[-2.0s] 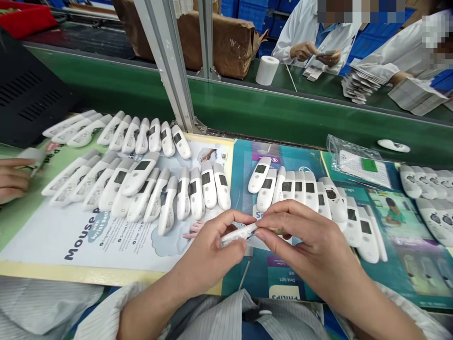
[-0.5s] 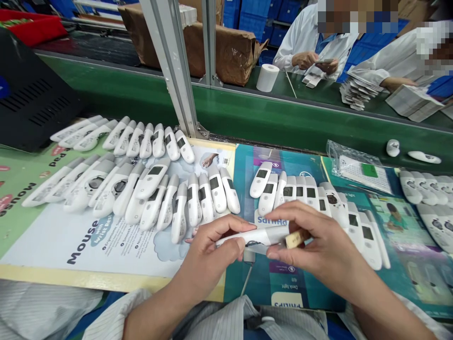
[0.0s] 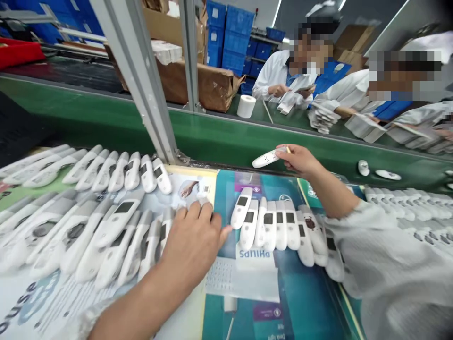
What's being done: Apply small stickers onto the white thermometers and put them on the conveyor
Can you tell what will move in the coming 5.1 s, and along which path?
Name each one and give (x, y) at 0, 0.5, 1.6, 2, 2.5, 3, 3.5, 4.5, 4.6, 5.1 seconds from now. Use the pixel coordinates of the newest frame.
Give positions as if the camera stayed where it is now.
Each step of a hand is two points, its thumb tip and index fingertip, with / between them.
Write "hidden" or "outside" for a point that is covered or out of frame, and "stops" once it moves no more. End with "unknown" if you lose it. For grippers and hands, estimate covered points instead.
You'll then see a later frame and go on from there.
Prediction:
white thermometer: (269, 158) (278, 156) (371, 167) stops
white thermometer: (219, 218) (226, 208) (214, 261) (214, 261) (227, 284) (225, 289) (226, 292) (226, 287) (226, 286) (245, 247)
small wooden-handled pick tool: (287, 149) (285, 145) (256, 273) (253, 274) (254, 279) (253, 279) (255, 282) (255, 281) (253, 281) (274, 244)
left hand: (225, 224)/(215, 221) (203, 229)/(225, 205) (213, 267)/(219, 243) (214, 267)/(217, 243) (225, 290)/(237, 269) (228, 293)/(240, 283) (229, 298)/(243, 285) (234, 287)/(243, 286) (234, 286)/(242, 286) (235, 267)/(244, 247)
right hand: (272, 152)/(274, 152) (280, 155)/(279, 149) (248, 269)/(243, 272) (242, 271)/(243, 276) (243, 281)/(239, 286) (244, 283)/(238, 288) (244, 286)/(238, 292) (243, 284)/(239, 295) (243, 282)/(240, 293) (247, 270)/(246, 239)

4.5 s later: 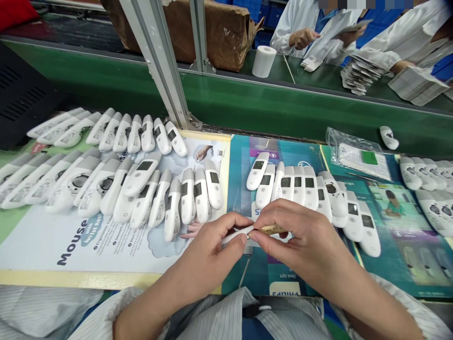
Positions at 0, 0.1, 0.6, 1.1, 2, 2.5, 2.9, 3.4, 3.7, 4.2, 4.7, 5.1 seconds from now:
white thermometer: (241, 234) (241, 233) (260, 201) (259, 106) (358, 115) stops
small wooden-handled pick tool: (269, 229) (268, 228) (293, 195) (284, 92) (342, 201) (418, 225) (438, 235) (448, 242) (358, 262) (186, 219) (272, 203) (335, 210)
batch of white thermometers: (311, 192) (311, 192) (311, 192) (311, 192) (338, 192) (388, 207) (386, 205) (377, 217) (400, 226) stops
batch of white thermometers: (165, 198) (165, 198) (165, 198) (165, 198) (165, 198) (165, 198) (165, 198) (165, 198) (165, 198) (154, 195) (252, 174) (315, 187)
left hand: (248, 233)/(256, 234) (249, 232)/(256, 234) (251, 213)/(259, 200) (232, 160)/(233, 143) unknown
right hand: (257, 231)/(253, 239) (258, 229)/(254, 237) (264, 217)/(262, 192) (262, 100)/(266, 109) (339, 190)/(328, 175) (405, 208)/(386, 194) (435, 213)/(411, 198) (428, 220)/(408, 204) (335, 236)/(323, 216) (185, 228)/(161, 196) (266, 203)/(254, 182) (322, 206)/(309, 189)

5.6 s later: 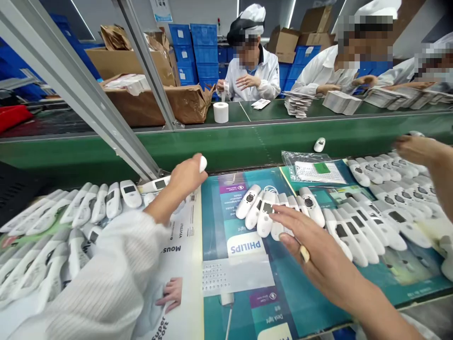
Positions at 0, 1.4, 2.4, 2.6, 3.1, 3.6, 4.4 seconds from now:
white thermometer: (200, 165) (202, 259) (208, 260) (211, 262) (214, 284) (213, 288) (212, 290)
small wooden-handled pick tool: (304, 253) hidden (249, 282) (250, 284) (238, 270) (239, 272) (237, 274)
batch of white thermometers: (281, 210) (275, 218) stops
left hand: (202, 174)/(201, 163) (213, 274)/(214, 243) (215, 273)/(209, 246) (215, 274)/(215, 246) (222, 288)/(233, 264) (218, 290)/(235, 267) (217, 292)/(237, 278)
right hand: (284, 236)/(270, 220) (230, 256)/(221, 244) (238, 280)/(241, 284) (237, 282)/(240, 289) (226, 275)/(224, 278) (225, 276)/(226, 281) (226, 279)/(224, 284)

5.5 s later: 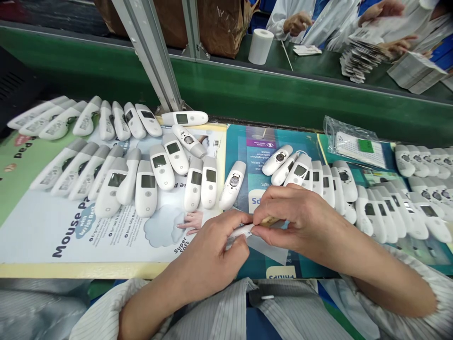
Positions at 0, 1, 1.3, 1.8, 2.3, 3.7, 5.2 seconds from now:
white thermometer: (242, 231) (243, 229) (254, 222) (274, 101) (371, 109) stops
white thermometer: (233, 184) (233, 184) (233, 184) (234, 174) (228, 192) (235, 225) (234, 229)
small wooden-handled pick tool: (269, 222) (269, 219) (289, 227) hidden hidden (269, 216) (267, 219)
left hand: (242, 236)/(262, 230) (249, 229)/(254, 240) (246, 218)/(256, 214) (235, 181)/(227, 175) (233, 194)/(229, 185) (239, 230)/(247, 219) (242, 229)/(247, 231)
right hand: (256, 225)/(256, 230) (256, 222)/(258, 226) (271, 226)/(260, 205) (279, 103)/(283, 106) (279, 188)/(268, 187) (253, 218)/(248, 227) (248, 224)/(248, 231)

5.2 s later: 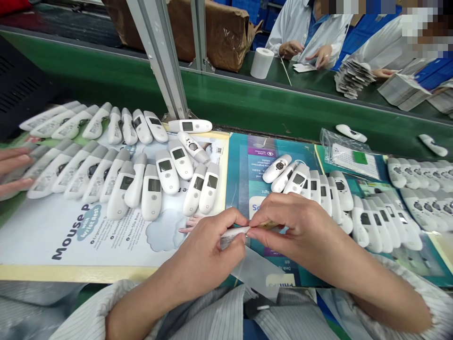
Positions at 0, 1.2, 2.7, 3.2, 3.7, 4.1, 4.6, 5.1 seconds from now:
white thermometer: (237, 233) (271, 119) (361, 134) stops
white thermometer: (210, 188) (231, 178) (228, 218) (239, 240) (233, 244) (233, 244) (235, 242) (249, 231)
small wooden-handled pick tool: (269, 225) (286, 116) (261, 239) (275, 235) (266, 237) (266, 235) (266, 236) (285, 231)
left hand: (245, 234)/(249, 236) (223, 194)/(230, 175) (233, 225)/(228, 206) (239, 240)/(247, 228) (234, 248)/(249, 236) (235, 247)/(249, 236) (239, 242)/(250, 240) (237, 229)/(250, 227)
right hand: (251, 229)/(250, 236) (275, 120)/(280, 117) (249, 235)/(250, 239) (262, 236)/(259, 239) (253, 239)/(249, 245) (252, 237)/(248, 243) (250, 237)/(248, 244) (258, 237)/(249, 219)

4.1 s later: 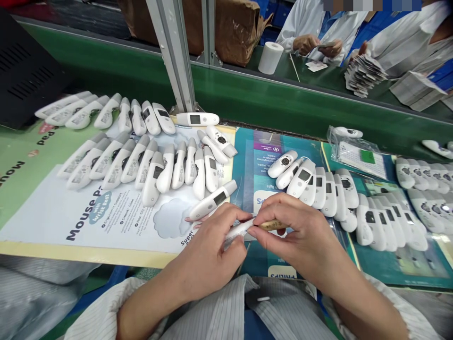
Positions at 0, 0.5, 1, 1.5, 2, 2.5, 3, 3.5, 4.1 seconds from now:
white thermometer: (239, 230) (241, 228) (257, 217) (275, 113) (288, 114) stops
white thermometer: (212, 200) (212, 200) (212, 200) (220, 195) (217, 203) (228, 215) (235, 212) (238, 230) (240, 233)
small wooden-handled pick tool: (271, 225) (270, 225) (290, 221) (277, 222) (268, 223) (261, 233) (280, 229) (268, 225) (268, 225)
left hand: (240, 235)/(254, 226) (244, 231)/(254, 230) (243, 217)/(255, 217) (219, 197)/(221, 188) (232, 215)/(218, 192) (232, 207)/(234, 207) (237, 213)/(241, 209) (241, 235)/(254, 215) (244, 236)/(256, 218)
right hand: (257, 226)/(253, 232) (255, 226)/(253, 233) (263, 226)/(255, 208) (276, 115)/(283, 115) (266, 228)/(255, 225) (254, 230)/(251, 234) (260, 229)/(263, 233) (257, 222)/(250, 226) (257, 225)/(251, 229)

